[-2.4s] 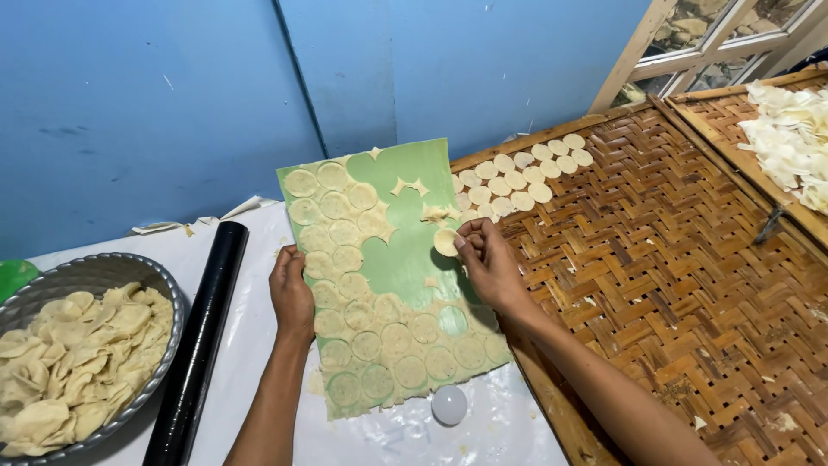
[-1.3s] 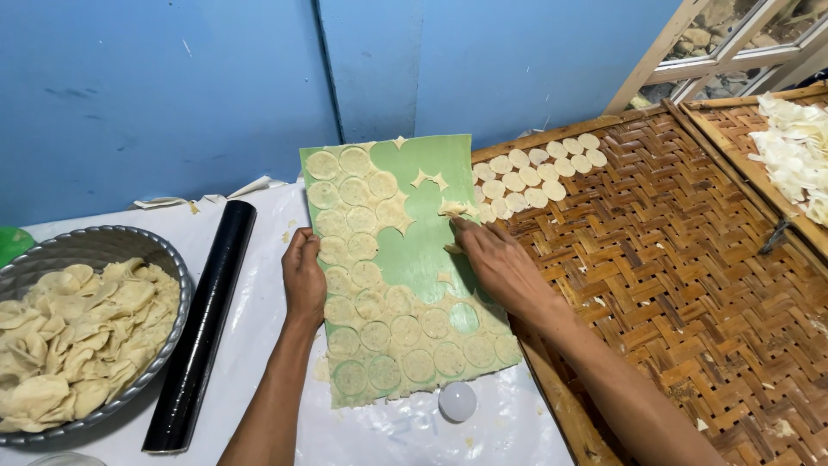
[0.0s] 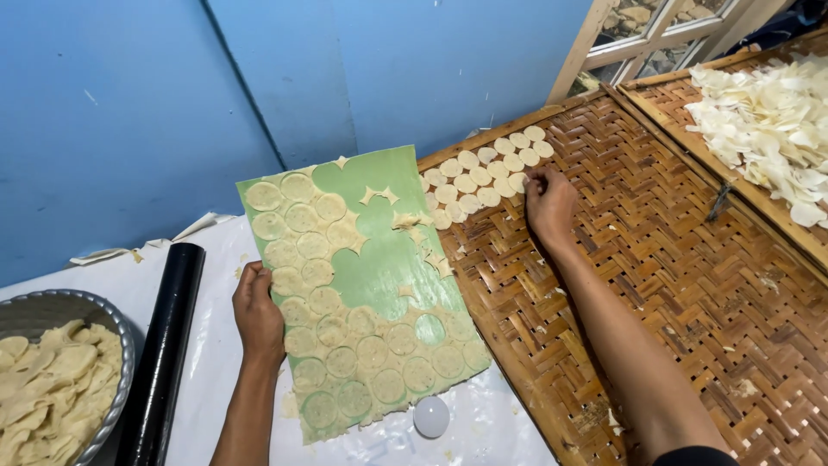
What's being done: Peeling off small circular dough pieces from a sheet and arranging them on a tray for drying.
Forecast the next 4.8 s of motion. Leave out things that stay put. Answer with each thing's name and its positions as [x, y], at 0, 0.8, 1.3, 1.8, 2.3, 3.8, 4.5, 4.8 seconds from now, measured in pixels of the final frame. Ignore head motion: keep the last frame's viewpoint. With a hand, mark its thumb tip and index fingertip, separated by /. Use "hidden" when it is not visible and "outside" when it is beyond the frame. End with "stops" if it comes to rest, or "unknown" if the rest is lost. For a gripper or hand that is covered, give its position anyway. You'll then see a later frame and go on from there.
green sheet with cut dough: [360, 291] [364, 289] [360, 287] [347, 271] [356, 274] [364, 281] stops
round dough piece: [361, 320] [361, 320] [359, 316] [433, 241] [527, 199] [541, 177] stops
left hand: [263, 277]/[275, 273] [263, 280]/[276, 279] [260, 279]/[271, 279] [246, 280]/[254, 273] [257, 274]/[267, 269] [264, 272]/[276, 268] stops
right hand: [526, 182]/[527, 179] [372, 311]/[366, 303] [365, 316]/[363, 304] [443, 243]/[449, 234] [533, 198]/[539, 191] [358, 248]/[364, 239] [368, 231]/[374, 226] [382, 223]/[383, 222]

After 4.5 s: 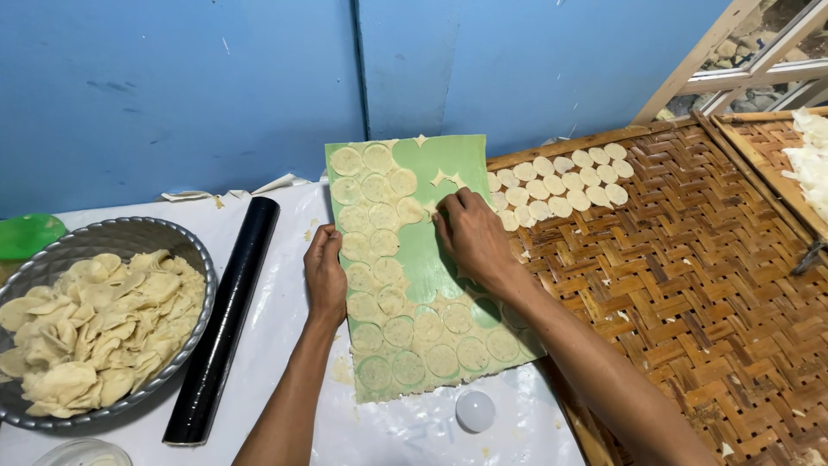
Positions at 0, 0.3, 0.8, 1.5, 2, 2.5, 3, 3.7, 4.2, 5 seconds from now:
round dough piece: [409, 210] [409, 210] [409, 210] [424, 210] [441, 237] [449, 242] [454, 247] [493, 242] [586, 240] [646, 181]
right hand: [438, 219]/[443, 215] [453, 213]/[453, 212] [425, 216]/[423, 209] [432, 211]/[431, 200] [454, 254]/[441, 238] [464, 260]/[457, 252] [466, 261]/[452, 226] [503, 253]/[499, 229] [589, 238]/[589, 229] [644, 179]/[647, 174]

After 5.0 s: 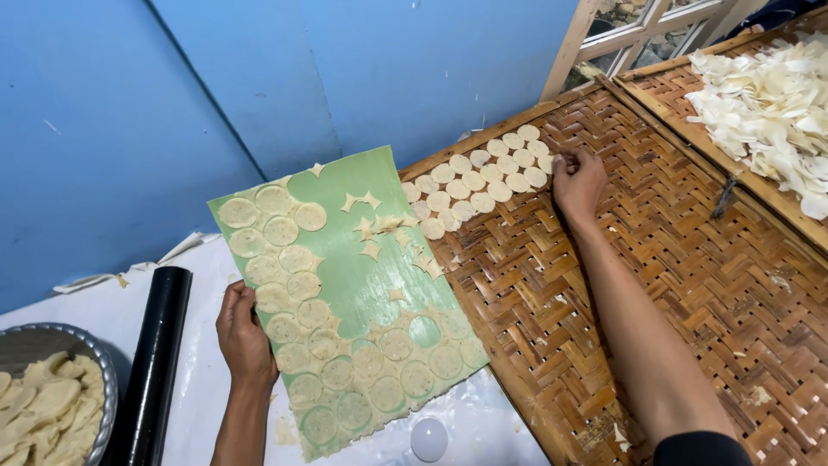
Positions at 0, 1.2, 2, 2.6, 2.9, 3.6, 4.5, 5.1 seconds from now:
round dough piece: [310, 216] [310, 216] [306, 213] [438, 239] [449, 249] [456, 243] stops
round dough piece: [296, 259] [296, 259] [296, 259] [296, 259] [296, 259] [296, 259] [305, 254] [453, 268]
left hand: [251, 293]/[256, 297] [240, 290]/[255, 291] [237, 289]/[254, 290] [230, 291]/[237, 286] [237, 293]/[245, 290] [237, 294]/[248, 296] [245, 292]/[257, 290] [252, 294]/[262, 291]
right hand: [558, 158]/[561, 151] [332, 245]/[330, 235] [305, 221]/[312, 207] [445, 237]/[437, 227] [453, 245]/[451, 236] [359, 267]/[349, 252] [313, 253]/[307, 247] [461, 270]/[458, 262]

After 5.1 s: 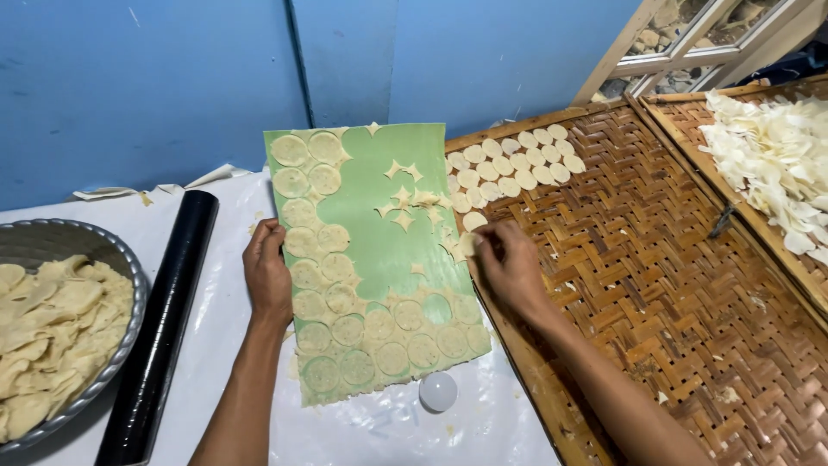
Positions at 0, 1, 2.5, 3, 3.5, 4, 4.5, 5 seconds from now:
round dough piece: [468, 243] [490, 216] stops
round dough piece: [333, 238] [333, 238] [513, 213] [510, 207] stops
round dough piece: [336, 267] [336, 267] [336, 267] [336, 267] [336, 267] [339, 267] [378, 240] [382, 266]
right hand: [479, 244]/[477, 237] [387, 245]/[381, 223] [521, 215]/[524, 210] [521, 209]/[520, 202] [367, 256]/[362, 242] [347, 265]/[344, 248] [384, 241]/[384, 236] [385, 267]/[387, 262]

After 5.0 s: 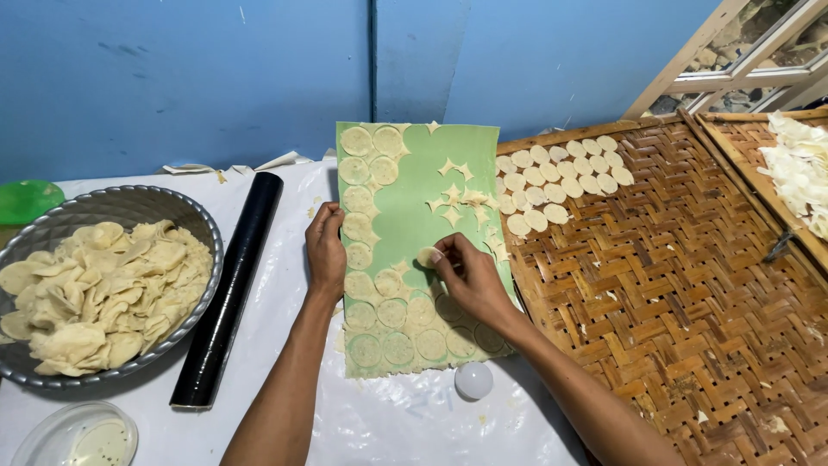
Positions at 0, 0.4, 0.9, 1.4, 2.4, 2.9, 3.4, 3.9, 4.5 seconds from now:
round dough piece: [428, 258] [505, 242] [573, 208] stops
round dough piece: [388, 282] [388, 282] [388, 282] [388, 282] [376, 282] [395, 258] [539, 236] [592, 208] [591, 207]
right hand: [433, 258]/[435, 254] [514, 250]/[513, 238] [580, 209]/[583, 204] [476, 230]/[472, 216] [388, 294]/[380, 279] [402, 258]/[406, 254] [544, 238]/[550, 233] [599, 207]/[599, 205] [601, 213]/[603, 208]

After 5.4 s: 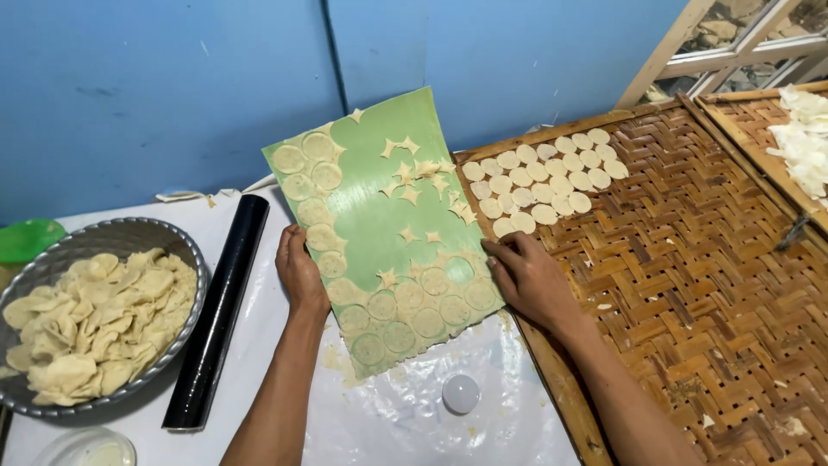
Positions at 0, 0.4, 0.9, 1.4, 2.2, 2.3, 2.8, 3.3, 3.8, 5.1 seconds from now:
green sheet with cut dough: [386, 233] [389, 235] [390, 236] [392, 241] stops
round dough piece: [481, 265] [487, 264] [500, 261] [560, 237] [606, 202] stops
round dough piece: [506, 311] [506, 311] [506, 311] [506, 311] [506, 311] [506, 311] [507, 299] [517, 303] [587, 230] [617, 201]
left hand: [298, 235]/[306, 234] [304, 235]/[311, 235] [303, 233]/[308, 232] [310, 232]/[317, 228] stops
right hand: [492, 262]/[485, 249] [495, 264]/[496, 257] [494, 263]/[494, 244] [557, 238]/[551, 227] [609, 198]/[613, 193] [613, 195]/[628, 181] [513, 306]/[508, 294] [520, 309]/[521, 288] [592, 231]/[596, 222] [499, 312]/[496, 303]

